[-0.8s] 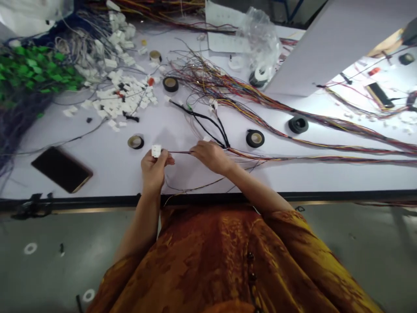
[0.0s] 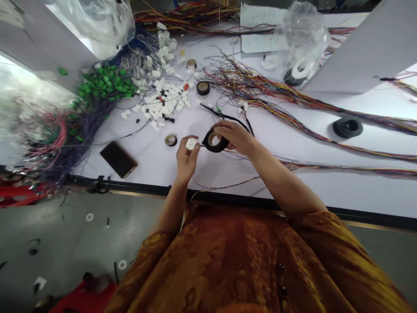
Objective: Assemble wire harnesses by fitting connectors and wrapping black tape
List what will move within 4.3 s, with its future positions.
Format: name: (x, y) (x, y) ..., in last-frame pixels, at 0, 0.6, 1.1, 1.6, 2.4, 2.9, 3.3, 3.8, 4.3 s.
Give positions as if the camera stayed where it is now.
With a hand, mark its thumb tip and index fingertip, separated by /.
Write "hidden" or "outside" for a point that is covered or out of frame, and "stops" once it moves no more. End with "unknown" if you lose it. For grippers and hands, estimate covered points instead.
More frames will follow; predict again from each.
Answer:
black tape roll: (216, 139) (217, 137) (218, 135) (232, 145) (222, 144) (250, 146) (246, 143) (258, 143) (258, 140)
multicolored wire harness with taped branches: (255, 150) (257, 152) (258, 151) (262, 154) (263, 152) (278, 158) (275, 156) (283, 158) (287, 156)
white plastic connector: (192, 144) (196, 149) (196, 149) (195, 152) (188, 142) (197, 136) (210, 172) (202, 156) (202, 151)
left hand: (201, 142)/(198, 142) (205, 145)/(201, 146) (205, 146)/(200, 148) (217, 149)/(217, 144) (218, 138)/(219, 144) (230, 146)/(230, 145) (242, 158)/(242, 157) (243, 151)/(241, 153) (246, 145)/(242, 150)

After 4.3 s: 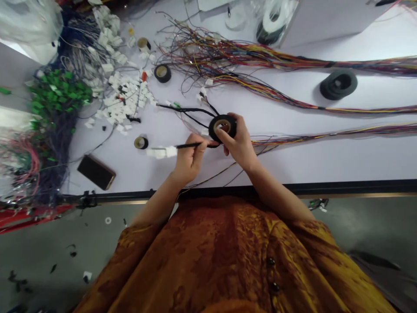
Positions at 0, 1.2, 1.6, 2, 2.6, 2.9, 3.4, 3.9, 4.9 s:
black tape roll: (223, 128) (229, 137) (225, 141) (242, 130) (267, 116) stops
multicolored wire harness with taped branches: (251, 143) (229, 135) (227, 137) (228, 135) (225, 133) (227, 130) (225, 133) (213, 133) (209, 137)
white plastic connector: (160, 153) (153, 134) (161, 135) (162, 129) (191, 97) (191, 97) hidden hidden hidden
left hand: (202, 140)/(204, 144) (220, 142)/(220, 144) (219, 144)/(220, 145) (214, 140)/(212, 140) (212, 143)/(213, 135) (191, 155)/(192, 155) (131, 139)/(135, 140) (143, 106)/(143, 103) (154, 158)/(160, 156)
right hand: (219, 132)/(224, 122) (224, 145)/(220, 132) (224, 145)/(222, 142) (217, 142)/(217, 144) (222, 137)/(223, 139) (223, 135)/(223, 131) (190, 152)/(192, 155) (171, 143)/(177, 145) (167, 161)/(170, 163)

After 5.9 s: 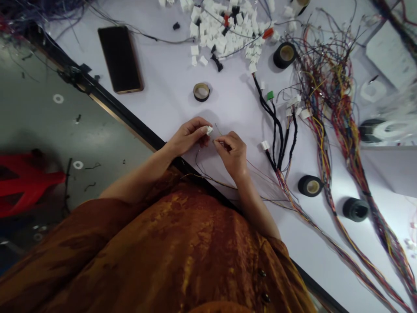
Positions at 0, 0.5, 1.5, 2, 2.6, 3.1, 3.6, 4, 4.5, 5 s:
multicolored wire harness with taped branches: (279, 173) (279, 173) (279, 172) (280, 173) (280, 173) (280, 173) (279, 173) (276, 173) (274, 182) (284, 175)
small white plastic connector: (209, 130) (211, 133) (212, 132) (213, 133) (214, 135) (217, 139) (217, 140) (212, 133) (217, 126) (221, 123)
left hand: (210, 128)/(210, 128) (213, 133)/(211, 132) (214, 131)/(215, 130) (213, 131)/(216, 131) (214, 134)/(218, 133) (217, 138)/(219, 137) (219, 138)/(218, 138) (214, 131)/(213, 133) (218, 125)/(218, 125) (222, 120)/(223, 121)
right hand: (216, 141)/(214, 144) (217, 143)/(215, 148) (230, 134)/(230, 138) (221, 139)/(221, 143) (220, 142)/(221, 147) (220, 142)/(221, 147) (221, 140)/(220, 144) (234, 199)/(233, 185) (224, 172)/(222, 174) (239, 119)/(239, 121)

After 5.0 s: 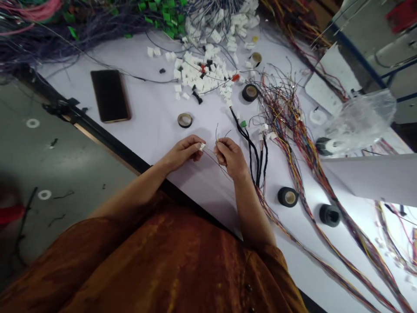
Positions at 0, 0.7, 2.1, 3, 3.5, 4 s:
small white plastic connector: (202, 147) (203, 149) (201, 149) (203, 152) (205, 154) (206, 155)
left hand: (203, 145)/(204, 145) (207, 146)/(201, 150) (202, 144)/(203, 146) (206, 148)/(204, 150) (206, 150)/(205, 151) (207, 152)/(205, 154)
right hand: (217, 143)/(218, 144) (216, 148)/(216, 151) (211, 153)/(212, 159) stops

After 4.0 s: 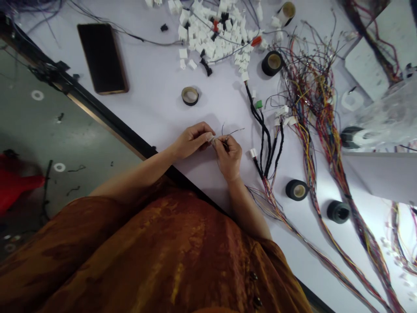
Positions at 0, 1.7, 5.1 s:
small white plastic connector: (212, 139) (196, 140) (218, 132)
left hand: (214, 136)/(211, 138) (197, 140)/(198, 138) (228, 134)/(211, 129)
right hand: (216, 139)/(216, 146) (210, 137)/(208, 140) (273, 204)/(269, 200)

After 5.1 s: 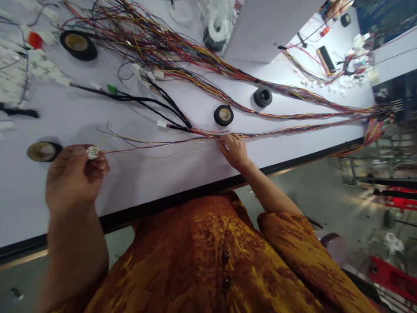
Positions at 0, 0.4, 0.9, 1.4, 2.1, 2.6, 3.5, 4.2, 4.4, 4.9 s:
multicolored wire harness with taped branches: (194, 131) (193, 135) (190, 137) (172, 143) (171, 140) (172, 141) (171, 142) (170, 141) (170, 142) (175, 139)
small white plastic connector: (93, 152) (110, 175) (102, 176) (94, 172) (84, 166) (97, 164) (93, 167) (93, 167) (94, 169) (110, 167)
left hand: (97, 145)/(89, 155) (109, 173)/(109, 172) (99, 171)/(105, 172) (86, 168)/(96, 167) (72, 165)/(86, 161) (85, 158)/(94, 159) (78, 165)/(95, 162) (79, 161)/(98, 163) (83, 162)/(98, 164) (106, 164)/(111, 166)
right hand: (220, 142)/(217, 142) (208, 149)/(203, 149) (129, 147)/(130, 152) (101, 159)/(108, 160) (109, 166)/(116, 165) (115, 165)/(110, 168) (119, 171)/(121, 174) (114, 165)/(121, 170) stops

